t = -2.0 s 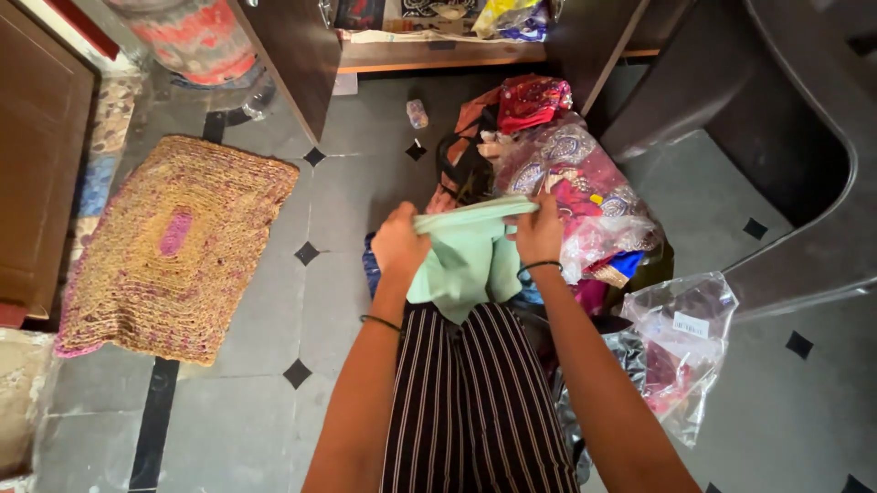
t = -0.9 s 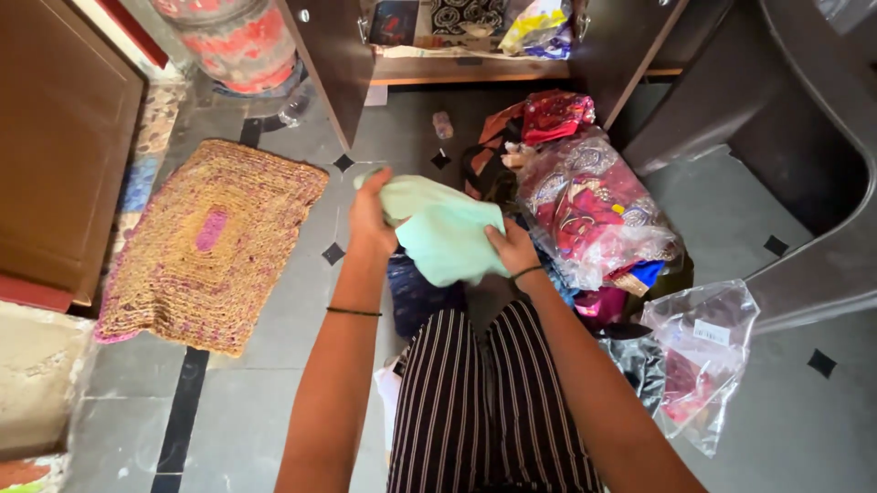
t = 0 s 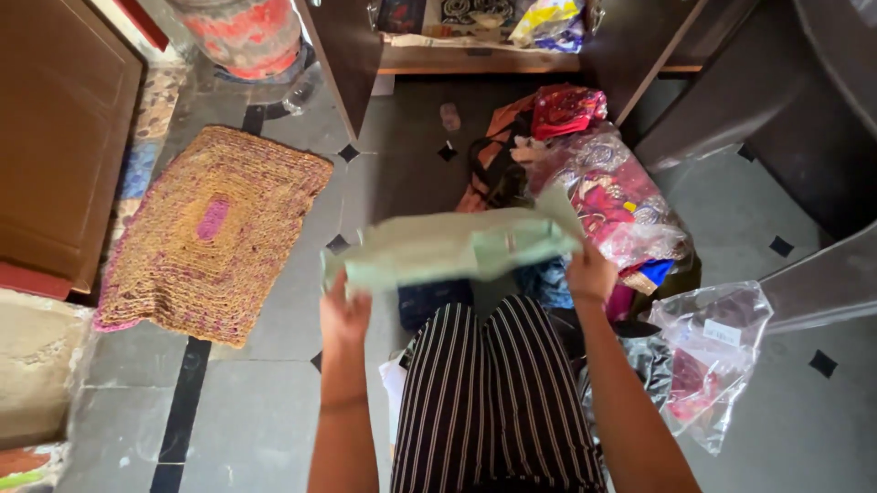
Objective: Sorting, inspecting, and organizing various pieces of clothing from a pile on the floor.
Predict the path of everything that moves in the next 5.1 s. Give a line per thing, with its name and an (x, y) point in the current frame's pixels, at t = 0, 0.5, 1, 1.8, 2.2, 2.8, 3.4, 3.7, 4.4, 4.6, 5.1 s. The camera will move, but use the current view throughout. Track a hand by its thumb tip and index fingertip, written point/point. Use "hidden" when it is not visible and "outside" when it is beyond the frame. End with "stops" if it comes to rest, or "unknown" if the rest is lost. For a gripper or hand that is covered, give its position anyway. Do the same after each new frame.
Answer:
mint green garment: (455, 246) (445, 323) (431, 314) (431, 320) (428, 322) (428, 328) (430, 307) (454, 282) (467, 211) (466, 209) (467, 224)
left hand: (337, 280)/(342, 270) (349, 363)/(356, 357) (417, 351)/(424, 348) (388, 382)/(404, 376) (387, 383)/(402, 380) (387, 391)/(388, 383) (395, 342)/(405, 334) (409, 265)/(416, 255) (378, 207)/(393, 191) (376, 214)/(390, 197) (356, 225)/(371, 211)
right hand: (579, 248)/(575, 240) (566, 323)/(572, 309) (463, 386)/(443, 363) (440, 368)/(426, 351) (413, 398)/(410, 356) (392, 395)/(393, 386) (429, 389)/(418, 345) (505, 294)/(510, 283) (562, 179)/(545, 170) (572, 178)/(544, 166) (589, 227)/(567, 212)

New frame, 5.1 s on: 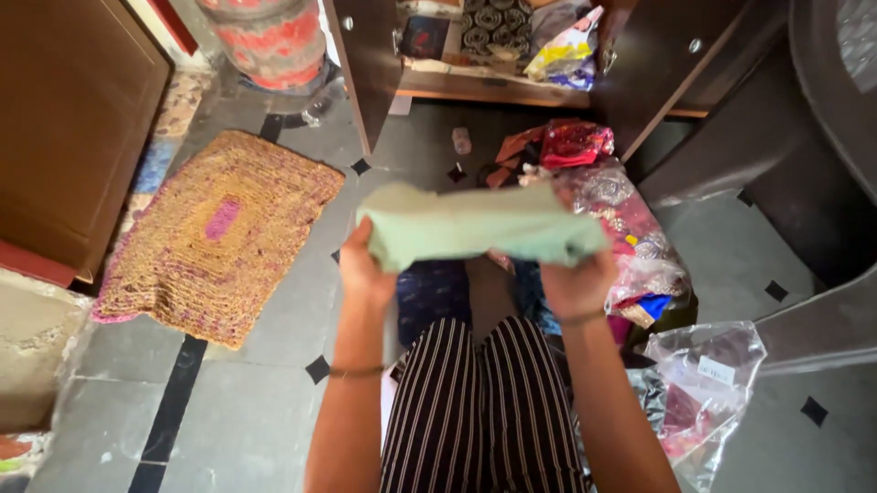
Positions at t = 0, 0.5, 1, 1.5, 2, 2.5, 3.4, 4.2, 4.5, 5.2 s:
mint green garment: (473, 227) (436, 344) (441, 326) (444, 352) (442, 338) (448, 342) (409, 342) (396, 294) (384, 315) (422, 308)
left hand: (365, 222)/(381, 209) (369, 354)/(381, 346) (448, 341)/(458, 350) (427, 350)/(425, 348) (435, 354)/(415, 352) (420, 331)/(403, 330) (371, 337)/(391, 317) (369, 294)/(350, 274) (347, 310)/(368, 271) (351, 302)/(403, 276)
right hand: (589, 236)/(570, 221) (452, 405)/(450, 373) (459, 413)/(452, 396) (461, 326)/(446, 309) (480, 360)/(488, 358) (495, 343)/(506, 342) (406, 334)/(397, 304) (432, 262)/(413, 259) (408, 280)/(385, 277) (463, 288)/(447, 276)

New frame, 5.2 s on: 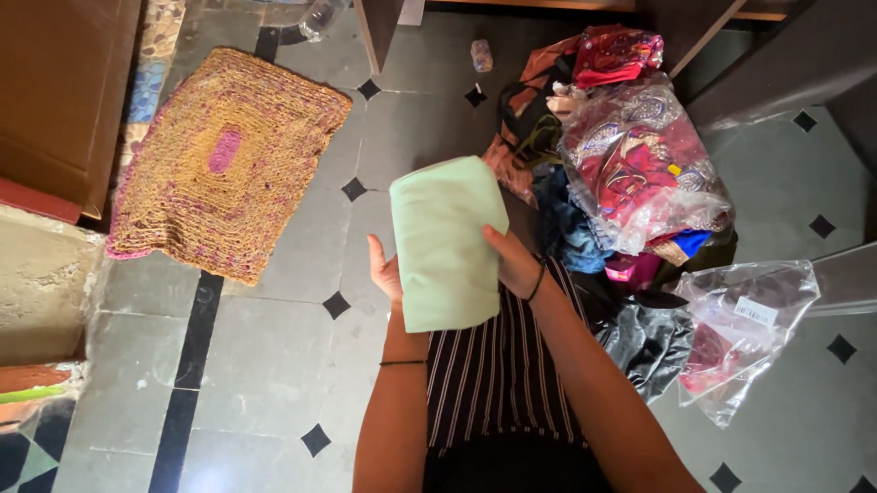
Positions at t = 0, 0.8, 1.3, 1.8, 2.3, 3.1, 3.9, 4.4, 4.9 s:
mint green garment: (447, 244) (458, 223) (454, 220) (454, 201) (434, 190) stops
clear bag with red embroidered sari: (641, 164) (641, 164) (641, 164) (641, 164) (641, 164) (631, 162) (501, 195) (497, 216) (501, 209)
red blouse with blue and gold trim: (681, 246) (681, 246) (681, 246) (681, 246) (681, 246) (652, 246) (492, 253) (487, 268) (500, 262)
left hand: (367, 238)/(421, 211) (438, 228)/(440, 226) (443, 276)/(426, 245) (471, 274)/(451, 233) (552, 229)/(547, 220) (592, 245)/(589, 207) (447, 225)/(430, 213) (405, 281)/(413, 263) (480, 274)/(477, 261)
right hand: (487, 225)/(469, 212) (475, 236)/(485, 217) (471, 273)/(473, 233) (461, 282)/(457, 236) (551, 220)/(568, 199) (609, 225)/(618, 208) (539, 243)/(544, 231) (567, 287)/(563, 273) (552, 275)/(557, 270)

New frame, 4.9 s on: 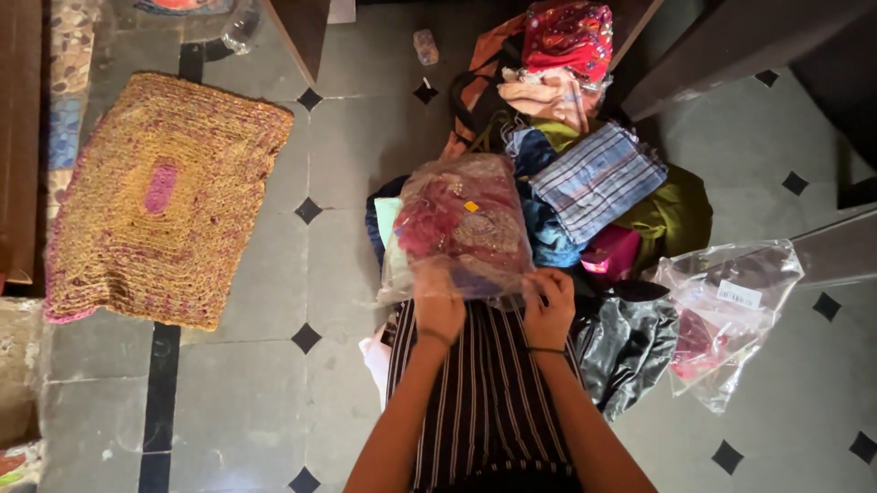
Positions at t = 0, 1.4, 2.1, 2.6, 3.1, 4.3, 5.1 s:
clear bag with red embroidered sari: (460, 226) (453, 219) (404, 232) stops
red blouse with blue and gold trim: (469, 278) (442, 272) (450, 284) (464, 284) (456, 268) (493, 270) (452, 287)
left hand: (453, 285)/(448, 272) (443, 289)/(442, 269) (435, 305)/(426, 281) (416, 294)/(417, 273) (433, 262)/(429, 252) (467, 287)/(450, 264) (400, 293)/(422, 270)
right hand: (524, 281)/(528, 275) (450, 260)/(454, 254) (488, 269)/(501, 248) (507, 274)/(510, 246) (468, 248)/(502, 210) (540, 231)/(523, 220) (525, 236)/(498, 222)

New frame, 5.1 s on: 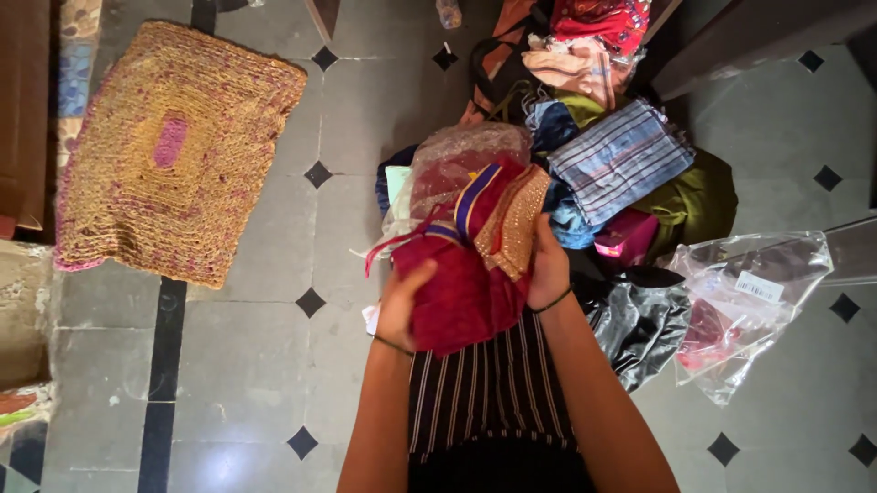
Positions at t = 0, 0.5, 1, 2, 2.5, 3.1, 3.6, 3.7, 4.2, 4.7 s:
red blouse with blue and gold trim: (466, 260) (463, 244) (473, 245) (480, 201) (463, 211) (405, 238) (414, 237) (427, 238) (454, 234) (429, 253)
left hand: (415, 261)/(437, 240) (401, 291)/(383, 255) (437, 236)/(408, 212) (450, 229)/(455, 222) (447, 254)/(443, 235) (374, 262)/(363, 243) (355, 267)/(358, 246) (357, 270)/(376, 243) (426, 234)/(405, 234) (405, 263)/(400, 241)
right hand: (543, 215)/(517, 199) (538, 214)/(539, 193) (521, 214)/(518, 191) (515, 218)/(530, 194) (558, 234)/(528, 211) (396, 313)/(417, 197) (377, 309)/(375, 228) (385, 304)/(394, 222) (468, 245)/(464, 236) (475, 251)/(503, 221)

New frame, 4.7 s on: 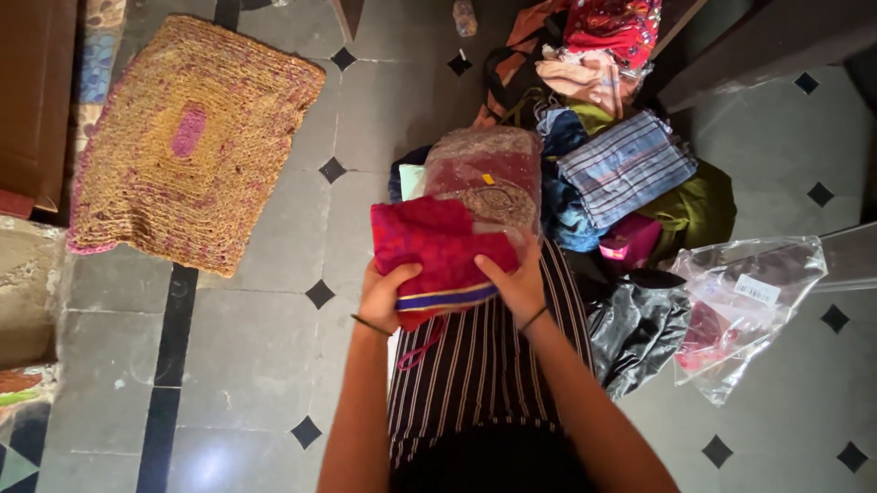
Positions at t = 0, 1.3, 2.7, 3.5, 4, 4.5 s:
clear bag with red embroidered sari: (484, 178) (484, 178) (484, 178) (488, 185) (501, 152) (481, 161)
red blouse with blue and gold trim: (438, 256) (492, 227) (493, 248) (482, 282) (515, 251) (461, 196)
left hand: (415, 265)/(411, 243) (455, 237)/(481, 226) (460, 262)/(471, 250) (428, 212)/(434, 205) (495, 192)/(486, 189) (476, 249)/(486, 242)
right hand: (484, 256)/(512, 227) (528, 238)/(518, 222) (516, 258)/(510, 242) (522, 288)/(505, 292) (542, 258)/(538, 245) (472, 201)/(475, 192)

